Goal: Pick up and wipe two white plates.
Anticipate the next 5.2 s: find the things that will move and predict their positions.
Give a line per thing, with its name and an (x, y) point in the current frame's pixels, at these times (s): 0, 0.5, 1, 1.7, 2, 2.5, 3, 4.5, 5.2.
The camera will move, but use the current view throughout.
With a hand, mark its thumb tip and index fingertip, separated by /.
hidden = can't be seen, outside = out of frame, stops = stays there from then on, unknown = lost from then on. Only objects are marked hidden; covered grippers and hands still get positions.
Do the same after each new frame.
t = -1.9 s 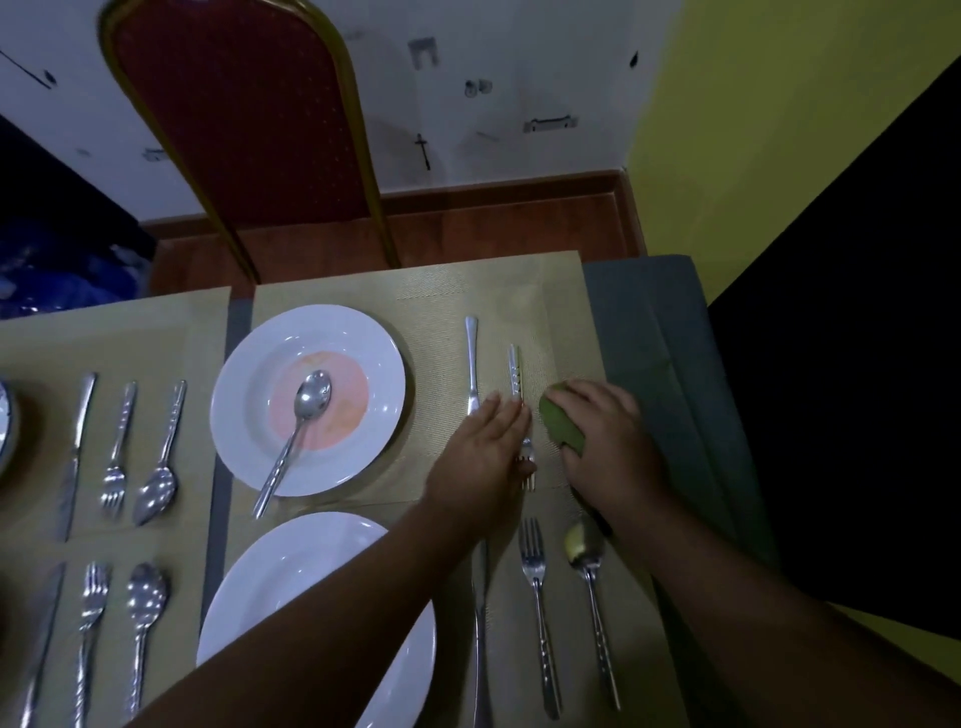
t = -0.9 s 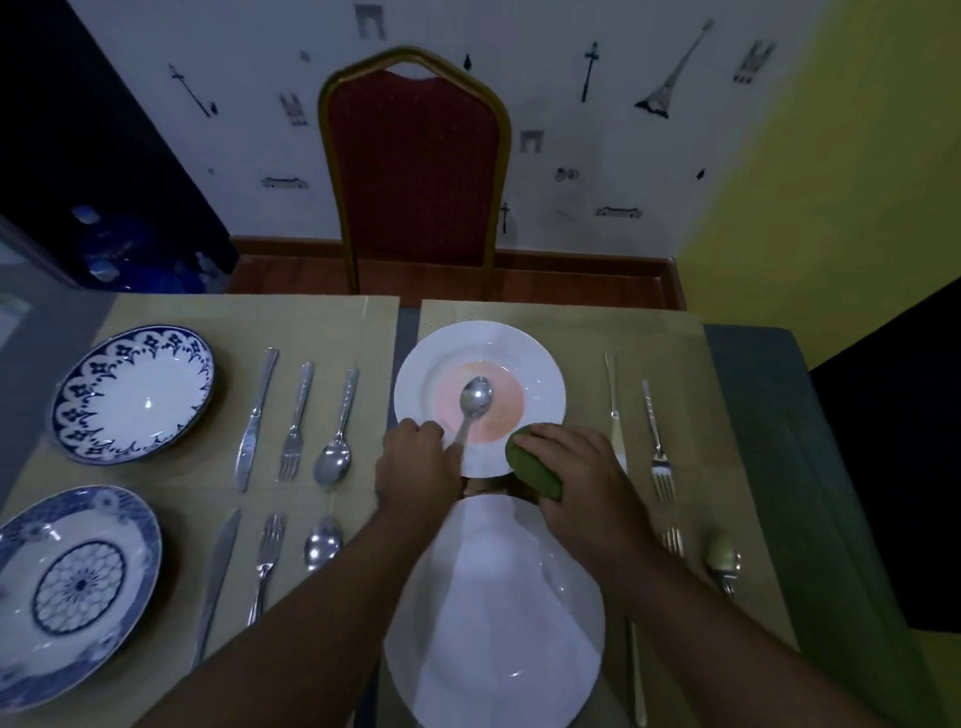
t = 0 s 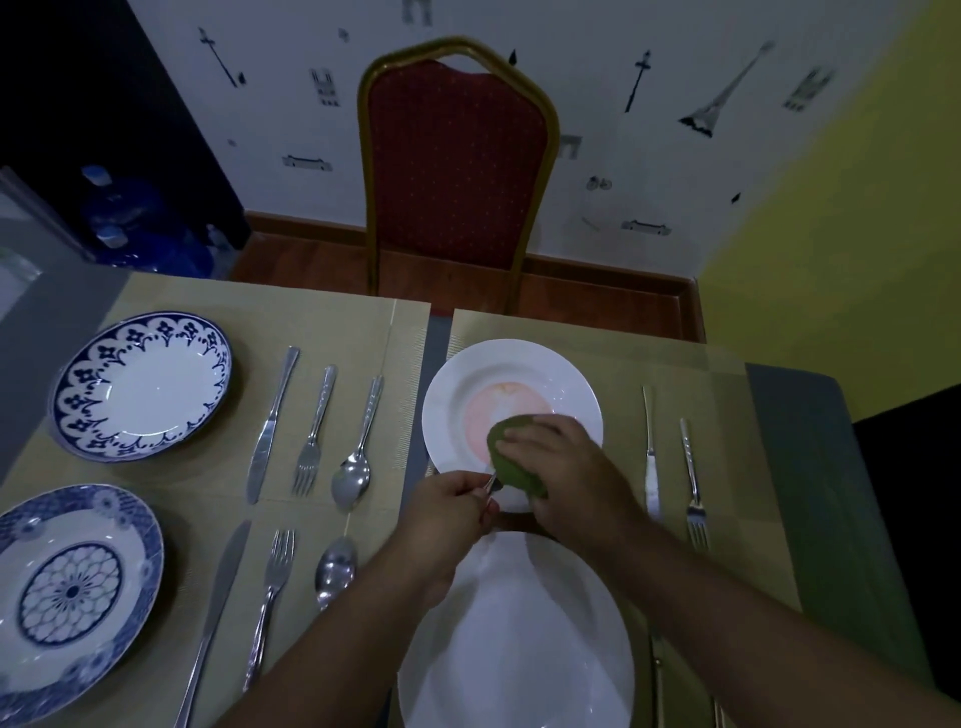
green cleaning cloth: (514, 456) (546, 424) (509, 451) (503, 477) (556, 442) (598, 531) (607, 576) (805, 522) (804, 535)
metal spoon: (494, 482) (499, 439) (487, 474) (497, 434) (492, 481) (512, 475) (496, 550) (742, 487) (742, 487)
left hand: (486, 497)/(510, 493) (478, 479)/(486, 463) (473, 491)/(497, 486) (467, 496)/(492, 499) (478, 518)/(495, 526) (505, 510)/(518, 513) (519, 529)/(507, 528) (754, 499)/(747, 466) (729, 543)/(711, 489)
right hand: (529, 474)/(505, 444) (559, 439)/(535, 393) (528, 467)/(491, 432) (525, 492)/(482, 454) (584, 467)/(538, 420) (611, 548)/(577, 507) (615, 589)/(582, 532) (816, 544)/(799, 491) (821, 570)/(799, 504)

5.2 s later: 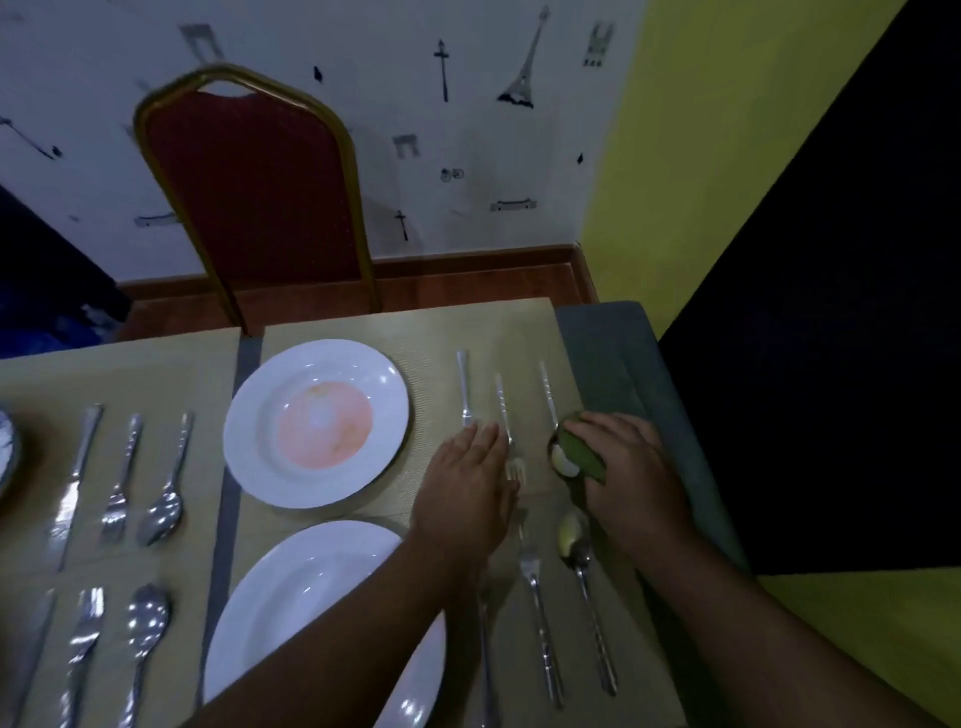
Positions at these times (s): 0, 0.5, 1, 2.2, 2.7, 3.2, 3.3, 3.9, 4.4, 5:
green cleaning cloth: (580, 452) (330, 470) (306, 467) (334, 529) (304, 702) (355, 599) (337, 572) (317, 565) (339, 670) (312, 630)
small white deep plate: (317, 423) (317, 423) (310, 426) (378, 598) (357, 621) (305, 594) (311, 598) (336, 601) (333, 587) (313, 580)
left hand: (514, 478)/(503, 433) (278, 497)/(258, 463) (242, 474)/(251, 451) (232, 632)/(262, 599) (206, 649)/(242, 624) (171, 648)/(204, 622) (179, 653)/(207, 625) (201, 659)/(230, 627) (191, 637)/(222, 609) (178, 638)/(208, 611)
right hand: (600, 479)/(570, 424) (357, 489)/(318, 453) (340, 490)/(288, 443) (340, 544)/(322, 496) (313, 726)/(264, 695) (364, 626)/(359, 586) (350, 605)/(342, 560) (321, 582)/(314, 535) (350, 690)/(305, 672) (326, 656)/(310, 616)

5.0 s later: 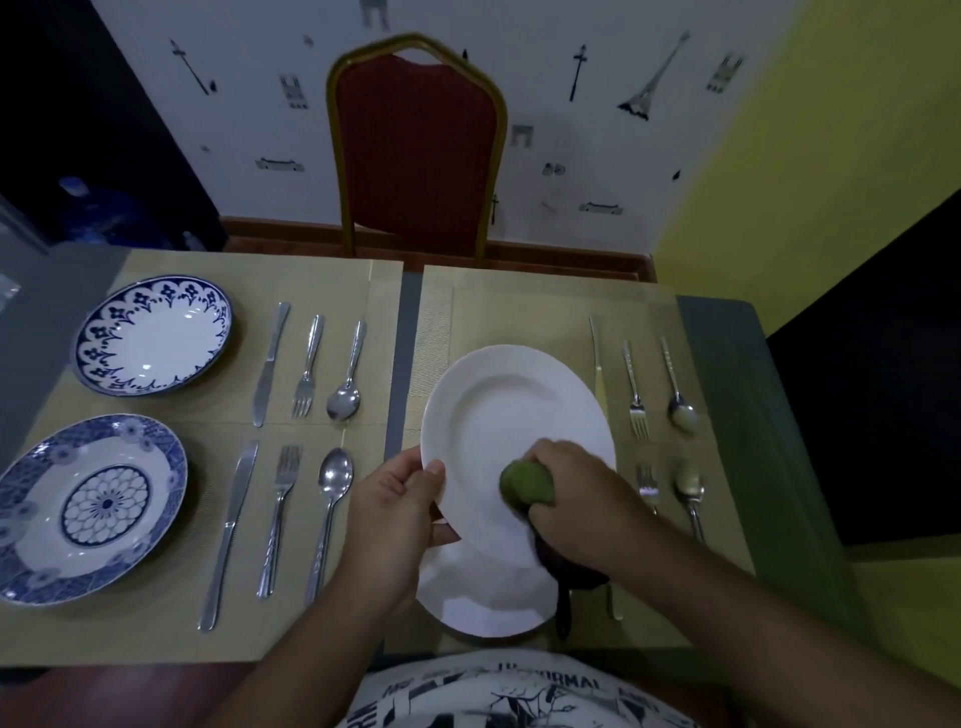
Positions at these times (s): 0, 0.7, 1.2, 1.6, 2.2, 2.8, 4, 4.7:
green cleaning cloth: (527, 486) (540, 460) (492, 450) (500, 488) (531, 498) (530, 441) (548, 374) (780, 511)
small white deep plate: (518, 455) (519, 462) (532, 439) (536, 463) (510, 437) (499, 422) (480, 340) (480, 340)
left hand: (435, 468)/(453, 454) (441, 480)/(456, 463) (446, 457)/(464, 441) (449, 472)/(468, 459) (427, 451)/(442, 440) (424, 439)/(439, 425) (389, 371)/(425, 383) (746, 446)/(746, 469)
right hand: (538, 507)/(525, 476) (547, 478)/(538, 445) (493, 471)/(466, 420) (505, 506)/(474, 474) (536, 519)/(506, 488) (540, 461)/(527, 436) (560, 385)/(532, 363) (783, 532)/(776, 483)

